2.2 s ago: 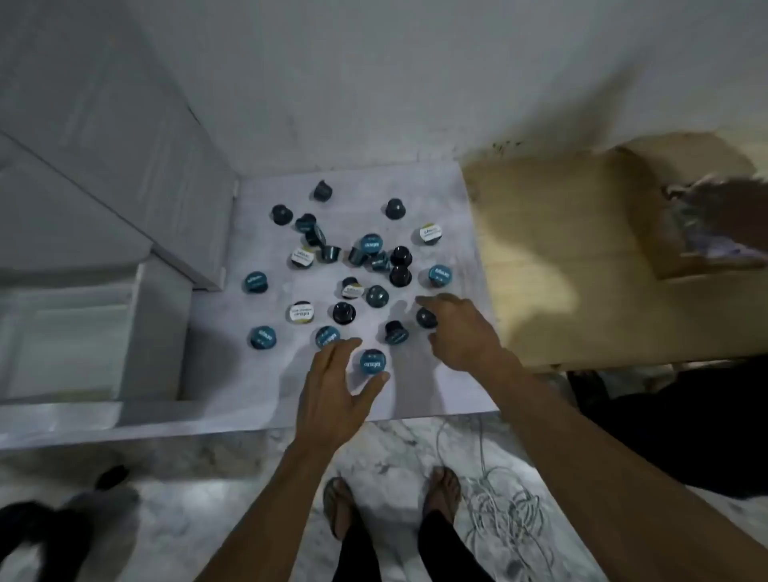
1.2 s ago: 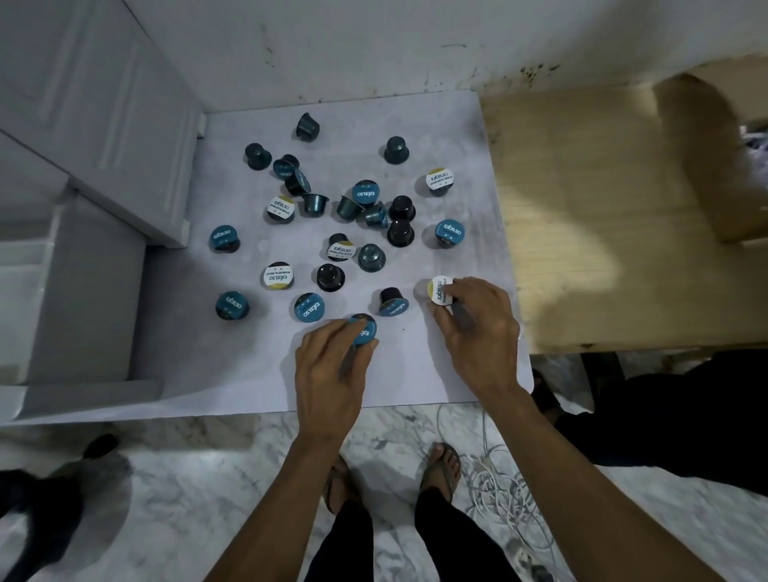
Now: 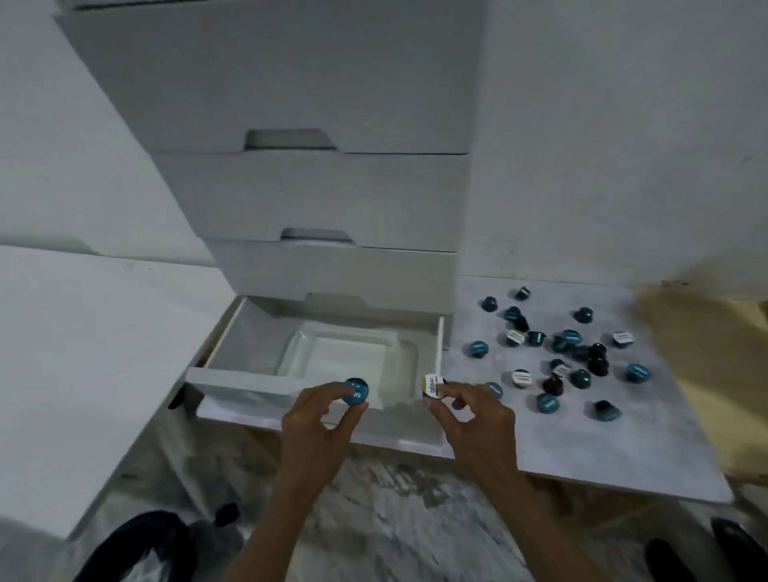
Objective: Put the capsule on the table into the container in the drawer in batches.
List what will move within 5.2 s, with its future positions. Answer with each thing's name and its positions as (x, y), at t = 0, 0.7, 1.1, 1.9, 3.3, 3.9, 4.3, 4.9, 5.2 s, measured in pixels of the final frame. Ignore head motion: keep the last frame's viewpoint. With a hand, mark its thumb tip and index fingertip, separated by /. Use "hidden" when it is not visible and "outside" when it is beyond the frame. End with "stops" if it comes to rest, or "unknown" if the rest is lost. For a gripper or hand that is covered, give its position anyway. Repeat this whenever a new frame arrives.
teal-lidded coffee capsule: (355, 391) (288, 350) (296, 373) (293, 385) stops
white-lidded coffee capsule: (433, 386) (325, 348) (313, 378) (309, 389) stops
teal-lidded coffee capsule: (493, 390) (493, 390) (493, 390) (493, 390) (493, 390) (493, 390) (496, 389) (523, 378) (495, 328)
teal-lidded coffee capsule: (547, 403) (547, 403) (547, 403) (547, 403) (547, 403) (547, 403) (548, 403) (563, 389) (541, 340)
left hand: (364, 411)/(355, 389) (287, 358)/(288, 349) (291, 380)/(293, 373) (291, 385)/(294, 381) (522, 367)/(520, 346) (508, 407)/(492, 386) (503, 403)/(490, 392) (525, 393)/(520, 380) (492, 344)/(486, 330)
right hand: (432, 404)/(441, 391) (322, 354)/(328, 349) (314, 383)/(314, 378) (317, 392)/(314, 388) (553, 394)/(565, 382) (554, 425)/(559, 403) (548, 412)/(552, 399) (559, 400)/(566, 389) (536, 352)/(542, 342)

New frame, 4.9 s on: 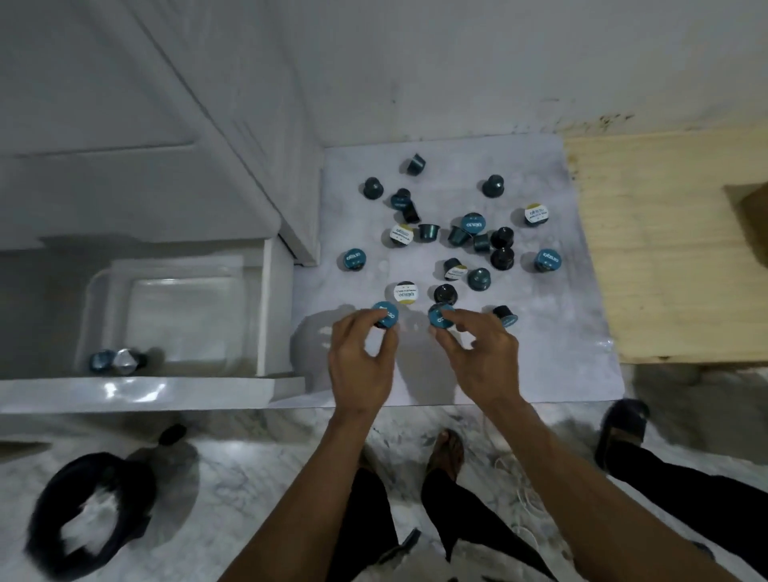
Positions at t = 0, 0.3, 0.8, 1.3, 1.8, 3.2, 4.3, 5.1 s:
teal-lidded coffee capsule: (384, 314) (281, 287) (73, 322) (141, 333) (138, 344) (150, 363) stops
teal-lidded coffee capsule: (440, 316) (376, 283) (148, 324) (174, 339) (181, 350) (174, 361) stops
white-lidded coffee capsule: (406, 293) (406, 293) (406, 293) (406, 293) (406, 293) hidden (406, 291) (362, 287)
teal-lidded coffee capsule: (505, 316) (505, 316) (505, 316) (505, 316) (505, 316) (505, 316) (499, 307) (442, 287)
left hand: (392, 329)/(384, 313) (294, 304)/(280, 284) (87, 333)/(83, 320) (142, 345)/(146, 335) (141, 352)/(139, 340) (300, 287)/(299, 273) (414, 302)/(407, 286) (370, 302)/(357, 283)
right hand: (437, 328)/(446, 313) (371, 300)/(383, 280) (146, 341)/(149, 325) (171, 350)/(172, 339) (184, 364)/(181, 348) (342, 284)/(354, 259) (506, 304)/(511, 292) (441, 306)/(450, 287)

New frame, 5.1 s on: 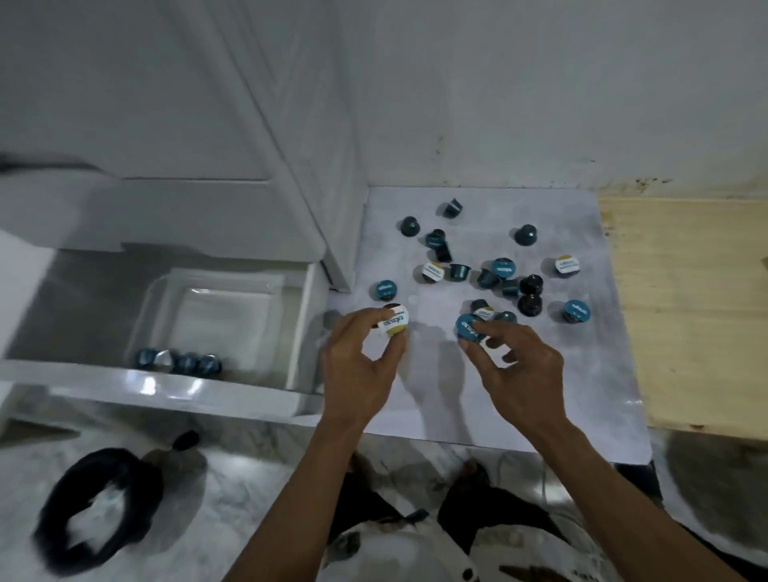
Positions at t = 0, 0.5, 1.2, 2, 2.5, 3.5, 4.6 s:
white-lidded coffee capsule: (394, 318) (164, 312) (226, 331) (235, 360) (230, 369) stops
teal-lidded coffee capsule: (469, 326) (226, 318) (242, 337) (253, 363) (252, 370) stops
teal-lidded coffee capsule: (506, 319) (506, 319) (506, 319) (506, 319) (506, 319) (506, 319) (515, 335)
left hand: (400, 332)/(390, 313) (168, 323)/(158, 310) (219, 345)/(216, 333) (226, 354)/(237, 341) (222, 352)/(235, 338) (464, 333)/(459, 318) (471, 343)/(476, 320)
right hand: (467, 344)/(477, 327) (213, 333)/(220, 317) (231, 334)/(241, 326) (244, 348)/(250, 349) (241, 346)/(242, 336) (532, 323)/(534, 302) (516, 339)/(509, 319)

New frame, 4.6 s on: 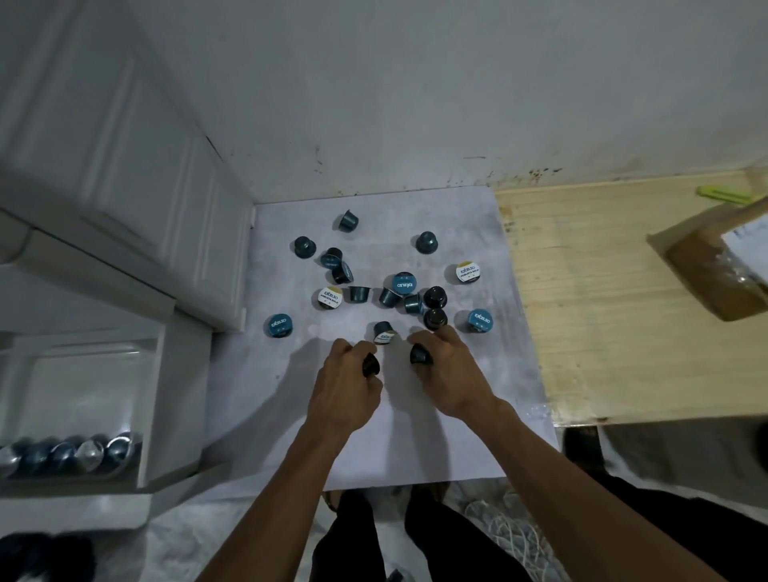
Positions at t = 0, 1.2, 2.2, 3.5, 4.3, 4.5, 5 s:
dark capsule with teal lid: (370, 365) (305, 353) outside (2, 429) outside stops
teal-lidded coffee capsule: (420, 355) (361, 346) outside (22, 425) stops
left hand: (372, 374)/(375, 347) (313, 376)/(299, 357) outside outside outside outside (215, 378)/(215, 362)
right hand: (419, 362)/(410, 340) (356, 367)/(363, 347) outside (36, 432)/(22, 429) outside outside (281, 387)/(296, 367)

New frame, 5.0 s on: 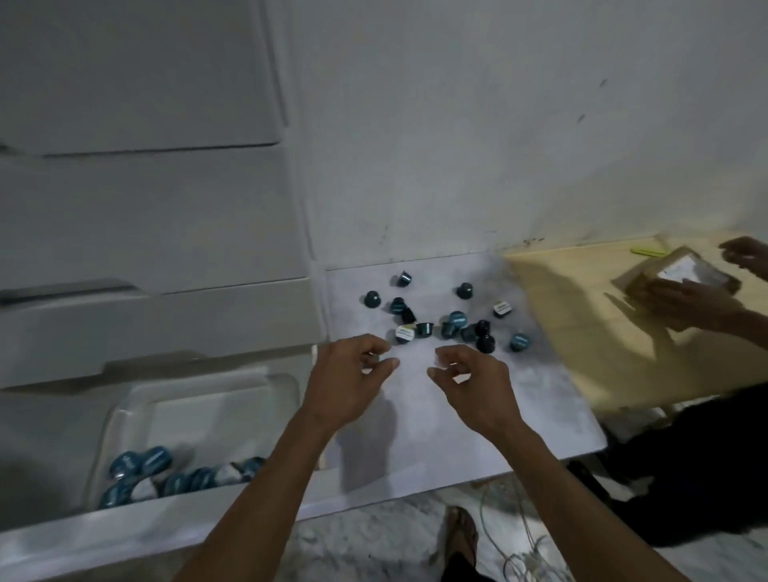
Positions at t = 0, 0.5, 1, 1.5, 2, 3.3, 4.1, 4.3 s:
teal-lidded coffee capsule: (367, 358) (367, 358) (375, 355) (379, 358) (351, 350) (181, 450) (180, 457) (180, 457)
white-lidded coffee capsule: (449, 357) (449, 357) (450, 346) (453, 352) (390, 335) (218, 440) (207, 452) (207, 452)
left hand: (395, 360)/(389, 352) (384, 361)/(370, 344) (389, 359)/(380, 349) (389, 361)/(382, 353) (362, 358)/(349, 343) (180, 453)/(176, 444) (177, 447)/(183, 427) (180, 430)/(183, 410)
right hand: (430, 370)/(435, 357) (455, 363)/(441, 354) (453, 341)/(453, 335) (451, 361)/(452, 349) (392, 347)/(394, 331) (220, 452)/(219, 439) (206, 444)/(204, 428) (200, 427)/(206, 396)

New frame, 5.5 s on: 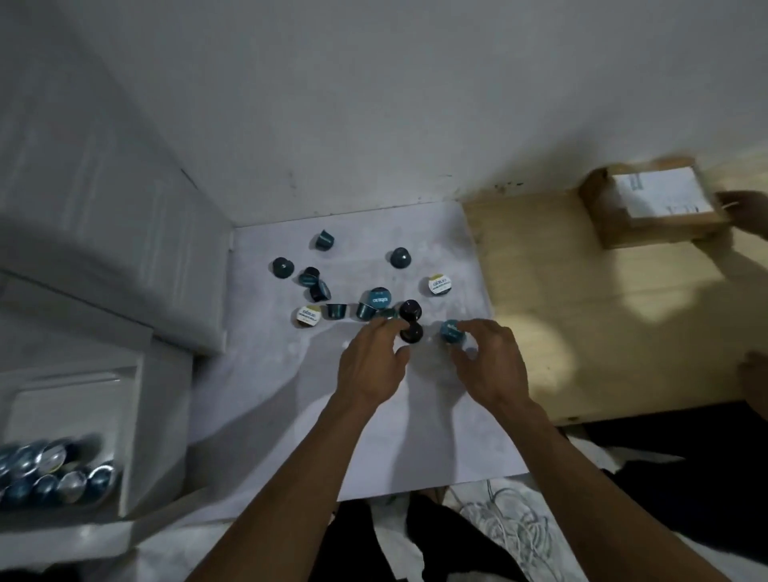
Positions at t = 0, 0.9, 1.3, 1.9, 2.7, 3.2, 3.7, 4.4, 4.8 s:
dark capsule with teal lid: (412, 332) (411, 346) (387, 341) (386, 340) (74, 404) outside (65, 415) (84, 434) (81, 450)
teal-lidded coffee capsule: (452, 331) (447, 334) (433, 333) (429, 333) (170, 373) (43, 425) (91, 420) (98, 431) (99, 446)
left hand: (408, 346)/(405, 321) (405, 349)/(410, 333) (398, 350)/(387, 341) (394, 350)/(382, 339) (88, 423)/(55, 413) outside (65, 427)/(63, 418) (68, 433)/(85, 414) (67, 446)/(88, 426)
right hand: (460, 345)/(455, 327) (448, 341)/(447, 328) (431, 346)/(437, 330) (430, 344)/(437, 332) (173, 397)/(172, 373) (24, 443)/(36, 425) (79, 428)/(86, 420) (92, 431)/(94, 427) (90, 448)/(94, 444)

